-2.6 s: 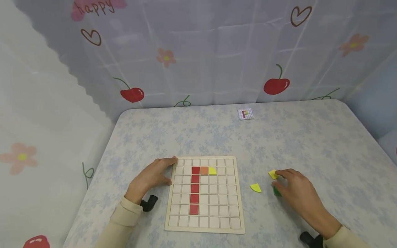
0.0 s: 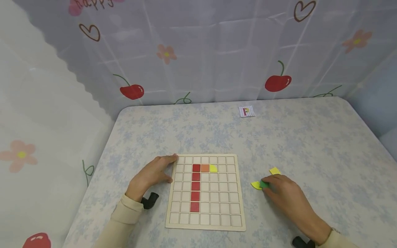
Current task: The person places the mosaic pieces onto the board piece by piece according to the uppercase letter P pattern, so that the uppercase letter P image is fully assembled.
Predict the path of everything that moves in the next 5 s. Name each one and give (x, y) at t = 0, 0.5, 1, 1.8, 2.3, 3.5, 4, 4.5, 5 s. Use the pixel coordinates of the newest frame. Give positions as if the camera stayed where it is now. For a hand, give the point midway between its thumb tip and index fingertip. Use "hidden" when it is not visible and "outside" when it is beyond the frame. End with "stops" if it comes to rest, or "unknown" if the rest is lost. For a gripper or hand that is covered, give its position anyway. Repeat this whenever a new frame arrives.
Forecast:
green square tile: (264, 184) (223, 184) (208, 186) stops
yellow quarter-circle tile: (256, 185) (256, 185) (256, 185) (256, 185) (256, 185) (258, 185) (261, 184) (242, 183) (220, 184)
right hand: (264, 187) (224, 185) (208, 188) (205, 187) (220, 184) (257, 184) (256, 187) (240, 184) (218, 187)

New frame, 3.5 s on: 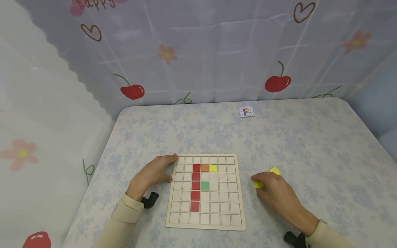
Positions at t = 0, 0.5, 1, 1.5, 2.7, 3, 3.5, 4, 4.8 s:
yellow quarter-circle tile: (258, 185) (261, 184) (242, 183) (220, 184) (214, 186) stops
yellow square tile: (275, 171) (275, 171) (275, 171) (275, 171) (275, 171) (275, 171) (274, 171) (275, 173) (229, 175)
right hand: (257, 184) (256, 187) (241, 184) (218, 187) (218, 185) (238, 179) (270, 172) (276, 175) (231, 175)

